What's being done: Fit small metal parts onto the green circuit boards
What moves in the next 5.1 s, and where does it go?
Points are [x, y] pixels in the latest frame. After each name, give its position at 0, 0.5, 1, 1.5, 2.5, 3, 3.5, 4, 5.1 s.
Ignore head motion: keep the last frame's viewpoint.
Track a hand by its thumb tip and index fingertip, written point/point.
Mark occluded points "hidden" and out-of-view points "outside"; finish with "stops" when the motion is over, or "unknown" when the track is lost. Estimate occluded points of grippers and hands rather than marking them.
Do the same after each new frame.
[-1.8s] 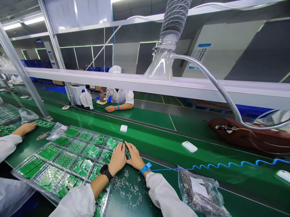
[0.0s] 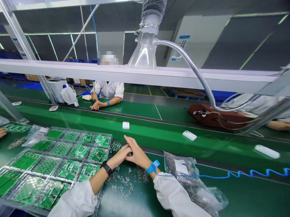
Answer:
green circuit board: hidden [126, 149] [117, 144] [124, 148] [132, 159] [131, 159] [133, 161] stops
left hand: [132, 148]/[135, 146] [129, 151]/[130, 149] [120, 143]/[121, 142] [127, 148]/[127, 147] [134, 159]/[135, 156] [134, 158]/[135, 158] [136, 159]/[138, 159] [137, 162]/[136, 164] [135, 159]/[136, 161]
right hand: [125, 155]/[125, 135] [152, 169]/[149, 167] [135, 172]/[132, 171] [136, 173]/[133, 173] [136, 157]/[135, 157] [137, 157]/[136, 159] [138, 157]/[136, 161] [138, 159]/[138, 164] [137, 157]/[137, 161]

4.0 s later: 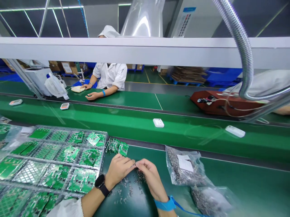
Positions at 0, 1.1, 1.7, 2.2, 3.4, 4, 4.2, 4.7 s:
green circuit board: [131, 164] [130, 163] [117, 150] stops
left hand: [135, 163]/[134, 165] [133, 160]/[134, 162] [122, 145]/[121, 147] [123, 145]/[121, 148] [124, 146]/[122, 148] [124, 146]/[122, 148] [125, 147]/[123, 148] [122, 145]/[121, 148]
right hand: [136, 161]/[137, 166] [135, 160]/[135, 163] [124, 178]/[121, 177] [117, 169]/[115, 170] [118, 171]/[114, 172] [116, 171]/[113, 173] [119, 169]/[116, 171] [120, 168]/[116, 164]

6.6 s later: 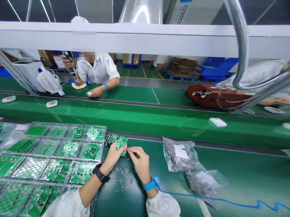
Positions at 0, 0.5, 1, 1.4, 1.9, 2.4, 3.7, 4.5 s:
green circuit board: [121, 147] [122, 145] [128, 148] [128, 150] [151, 147] stops
left hand: [128, 145]/[125, 145] [127, 146]/[125, 143] [130, 150]/[133, 145] [131, 151]/[136, 147] [126, 147]/[129, 143] [123, 146]/[128, 140] [124, 146]/[127, 136] [128, 144]/[128, 143]
right hand: [130, 150]/[127, 151] [129, 149]/[128, 148] [133, 147]/[135, 150] [133, 148]/[137, 154] [155, 143]/[156, 144] [129, 157]/[127, 159] [129, 140]/[129, 141] [135, 145]/[134, 146]

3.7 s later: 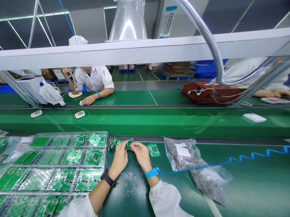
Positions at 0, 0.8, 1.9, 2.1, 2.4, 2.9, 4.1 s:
green circuit board: [129, 144] [126, 148] [128, 153] [128, 154] [128, 154] [129, 155] [121, 146]
left hand: [126, 149]/[128, 140] [129, 147]/[130, 146] [130, 153]/[129, 156] [129, 154]/[128, 157] [130, 153]/[129, 156] [132, 156]/[132, 157] [126, 144]/[124, 145]
right hand: [130, 143]/[131, 145] [136, 148]/[136, 149] [135, 152]/[133, 154] [134, 152]/[132, 154] [135, 152]/[133, 154] [134, 153]/[135, 155] [123, 159]/[122, 161]

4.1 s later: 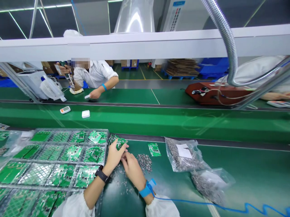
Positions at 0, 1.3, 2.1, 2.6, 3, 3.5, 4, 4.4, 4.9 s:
green circuit board: [121, 144] [127, 147] [131, 151] [131, 151] [130, 149] [153, 147] stops
green circuit board: hidden hidden hidden hidden hidden hidden [121, 144] [122, 143] [128, 149]
left hand: [126, 142]/[125, 143] [131, 147]/[130, 147] [134, 151]/[137, 154] [132, 152]/[129, 159] [133, 149]/[134, 151] [125, 150]/[127, 145] [120, 150]/[128, 149] [120, 152]/[129, 141] [130, 152]/[132, 146]
right hand: [124, 157]/[122, 159] [135, 148]/[133, 153] [136, 150]/[135, 157] [134, 150]/[134, 158] [135, 148]/[134, 150] [156, 142]/[156, 143] [136, 158]/[133, 157] [132, 163]/[130, 166] [135, 150]/[134, 151]

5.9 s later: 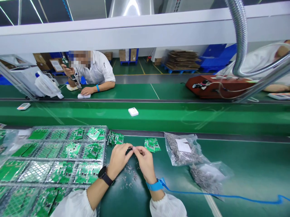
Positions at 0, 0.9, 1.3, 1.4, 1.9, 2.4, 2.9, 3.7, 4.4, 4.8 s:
left hand: [133, 149]/[133, 149] [133, 150]/[133, 151] [133, 149]/[132, 150] [133, 150]/[132, 150] [134, 151]/[133, 151] [134, 152]/[132, 155] [134, 151]/[134, 149] [135, 150]/[136, 149] [135, 150]/[137, 149] [135, 151]/[137, 151]

